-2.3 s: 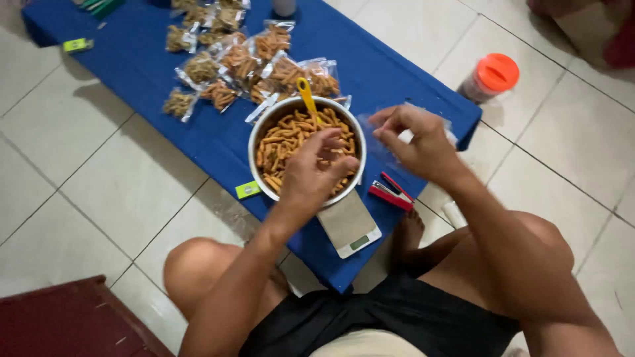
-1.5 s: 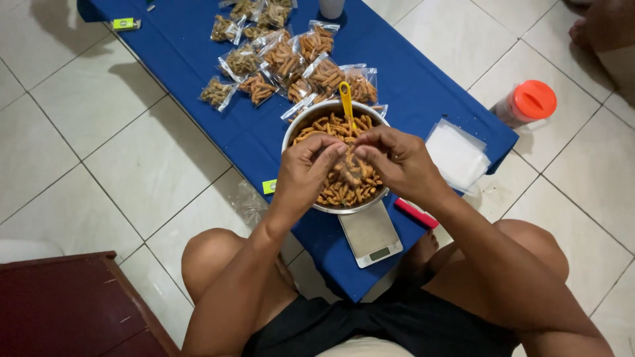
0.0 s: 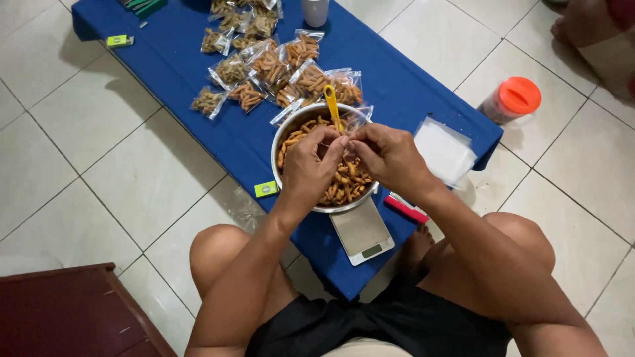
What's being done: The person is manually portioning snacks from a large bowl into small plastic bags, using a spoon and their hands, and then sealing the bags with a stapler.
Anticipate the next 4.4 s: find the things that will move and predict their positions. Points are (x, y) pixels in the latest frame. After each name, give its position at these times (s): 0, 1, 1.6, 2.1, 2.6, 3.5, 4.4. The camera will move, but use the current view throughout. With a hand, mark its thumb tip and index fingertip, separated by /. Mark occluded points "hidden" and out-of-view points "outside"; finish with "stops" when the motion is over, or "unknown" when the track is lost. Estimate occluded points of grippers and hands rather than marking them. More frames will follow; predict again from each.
small clear plastic bag: (352, 126) (333, 139) (333, 173) (328, 165) (330, 164) (328, 167) (308, 159)
left hand: (347, 136)/(344, 142) (332, 149)/(325, 153) (351, 195)/(349, 141) (338, 174)/(334, 158) (337, 174)/(335, 155) (338, 181)/(338, 159) (320, 174)/(315, 157)
right hand: (351, 143)/(347, 143) (344, 153)/(334, 151) (335, 174)/(338, 181) (343, 165)/(348, 169) (340, 165)/(343, 168) (347, 171)/(325, 174) (324, 103)/(319, 89)

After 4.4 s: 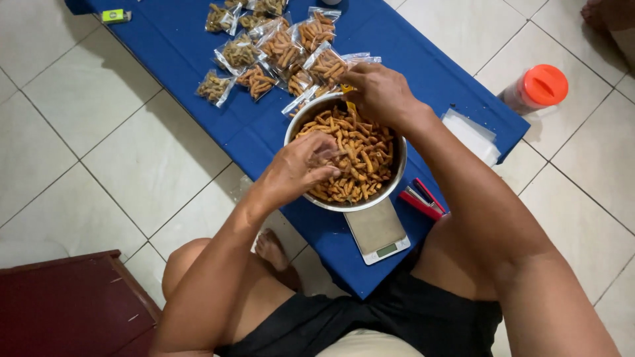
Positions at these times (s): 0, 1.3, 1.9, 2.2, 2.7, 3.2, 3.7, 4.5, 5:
small clear plastic bag: (326, 157) (317, 153) (325, 160) (325, 166) (323, 167) (323, 160) (322, 146) (323, 151) (348, 150)
yellow plastic spoon: (350, 102) (384, 127) (390, 135) (385, 144) (385, 140) (384, 135) (396, 132) (381, 149) (379, 150)
left hand: (339, 173)/(335, 155) (326, 167)/(323, 143) (331, 174)/(329, 150) (332, 181)/(331, 158) (333, 183)/(332, 160) (335, 181)/(328, 147) (338, 165)/(319, 131) (348, 167)/(322, 133) (364, 164)/(347, 127)
right hand: (343, 94)/(337, 77) (395, 129)/(393, 131) (396, 135)/(391, 137) (393, 143)/(387, 144) (370, 152)/(363, 150) (386, 139)/(379, 130) (396, 135)/(388, 126) (391, 155)/(388, 139) (362, 157)/(353, 158)

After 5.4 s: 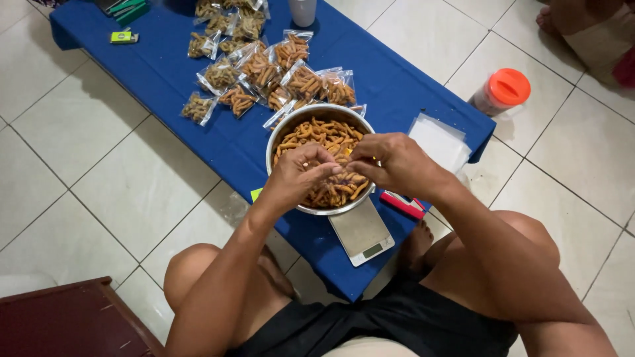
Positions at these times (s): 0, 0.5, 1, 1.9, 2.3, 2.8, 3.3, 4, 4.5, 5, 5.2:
small clear plastic bag: (339, 175) (342, 182) (338, 170) (328, 140) (326, 128) (332, 132) (333, 164) (315, 165) (301, 158) (300, 161) (302, 157)
yellow plastic spoon: (349, 152) (349, 152) hidden hidden hidden hidden hidden (356, 154) (354, 154) (365, 134) (365, 130)
left hand: (342, 170)/(336, 168) (340, 171)/(343, 168) (337, 159)/(339, 157) (318, 142)/(316, 150) (329, 143)/(323, 149) (341, 153)/(336, 156) (347, 180)/(339, 147) (339, 179)/(323, 155) (327, 173)/(304, 146) (324, 177)/(303, 150) (327, 173)/(304, 145)
right hand: (349, 164)/(347, 166) (353, 161)/(351, 173) (352, 149)/(347, 164) (341, 140)/(342, 135) (341, 152)/(343, 147) (345, 149)/(339, 140) (332, 176)/(331, 159) (361, 165)/(369, 149) (360, 157)/(351, 150) (382, 141)/(370, 130) (379, 135)/(363, 123)

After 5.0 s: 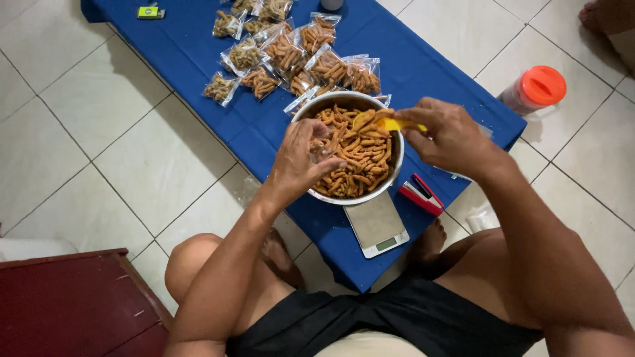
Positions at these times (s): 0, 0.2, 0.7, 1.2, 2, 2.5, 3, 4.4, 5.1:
small clear plastic bag: (321, 148) (324, 143) (329, 140) (327, 139) (342, 140) (346, 142) (346, 143) (308, 150) (315, 153)
yellow plastic spoon: (390, 124) (391, 119) (380, 122) (383, 123) (387, 120) (383, 129) (367, 125) (367, 141) (376, 126)
left hand: (344, 165)/(325, 136) (348, 161)/(327, 131) (352, 152)/(331, 123) (350, 150)/(326, 123) (365, 149)/(337, 125) (371, 157)/(347, 126) (373, 157)/(344, 127) (333, 166)/(300, 139) (342, 173)/(312, 139)
right hand: (408, 132)/(395, 120) (407, 125)/(390, 112) (398, 127)/(382, 114) (403, 127)/(391, 120) (398, 127)/(389, 115) (398, 128)/(391, 130) (390, 124)/(384, 127) (378, 144)/(372, 136) (392, 130)/(385, 122)

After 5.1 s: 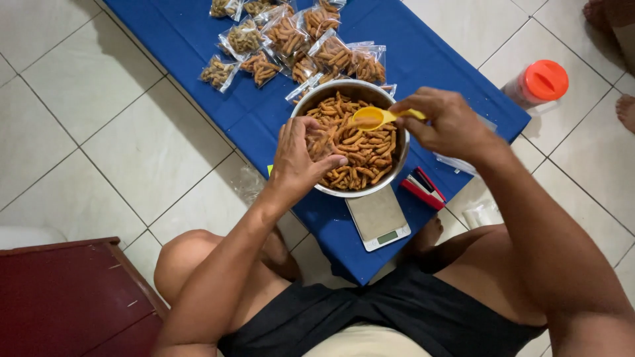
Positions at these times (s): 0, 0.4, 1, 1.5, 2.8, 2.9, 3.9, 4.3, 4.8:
small clear plastic bag: (320, 143) (332, 139) (346, 139) (352, 139) (350, 147) (354, 147) (362, 162) stops
yellow plastic spoon: (384, 117) (391, 116) (386, 127) (383, 126) (383, 144) (383, 142) (391, 148) stops
left hand: (348, 164)/(318, 129) (360, 159)/(327, 124) (372, 155)/(345, 124) (378, 155)/(351, 134) (381, 156)/(350, 137) (387, 157)/(357, 137) (368, 145)/(380, 134) (375, 178)/(370, 155) (378, 172)/(373, 159)
right hand: (400, 121)/(394, 113) (403, 119)/(396, 112) (398, 126)/(395, 129) (401, 122)/(390, 122) (379, 138)/(377, 126) (375, 140)/(371, 131) (391, 130)/(386, 136) (397, 141)/(385, 143) (388, 146)/(383, 149)

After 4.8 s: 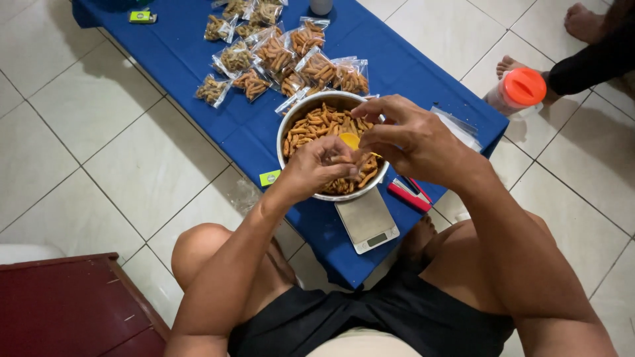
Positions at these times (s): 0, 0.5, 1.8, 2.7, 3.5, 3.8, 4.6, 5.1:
small clear plastic bag: (347, 164) (351, 169) (305, 148) (312, 143) (305, 149) (304, 150) (307, 151) (329, 157)
yellow plastic spoon: (356, 144) (356, 144) (362, 141) (383, 141) (372, 140) (366, 142) (368, 135) (374, 114)
left hand: (360, 174)/(355, 161) (364, 180)/(361, 164) (320, 159)/(314, 137) (326, 154)/(321, 132) (321, 160)/(314, 138) (322, 160)/(315, 137) (326, 159)/(318, 136) (342, 171)/(339, 149)
right hand: (365, 147)/(360, 149) (364, 155)/(360, 164) (375, 143)/(376, 139) (393, 147)/(389, 144) (377, 145)/(375, 142) (373, 148)/(372, 144) (374, 140)/(368, 136) (389, 117)/(381, 112)

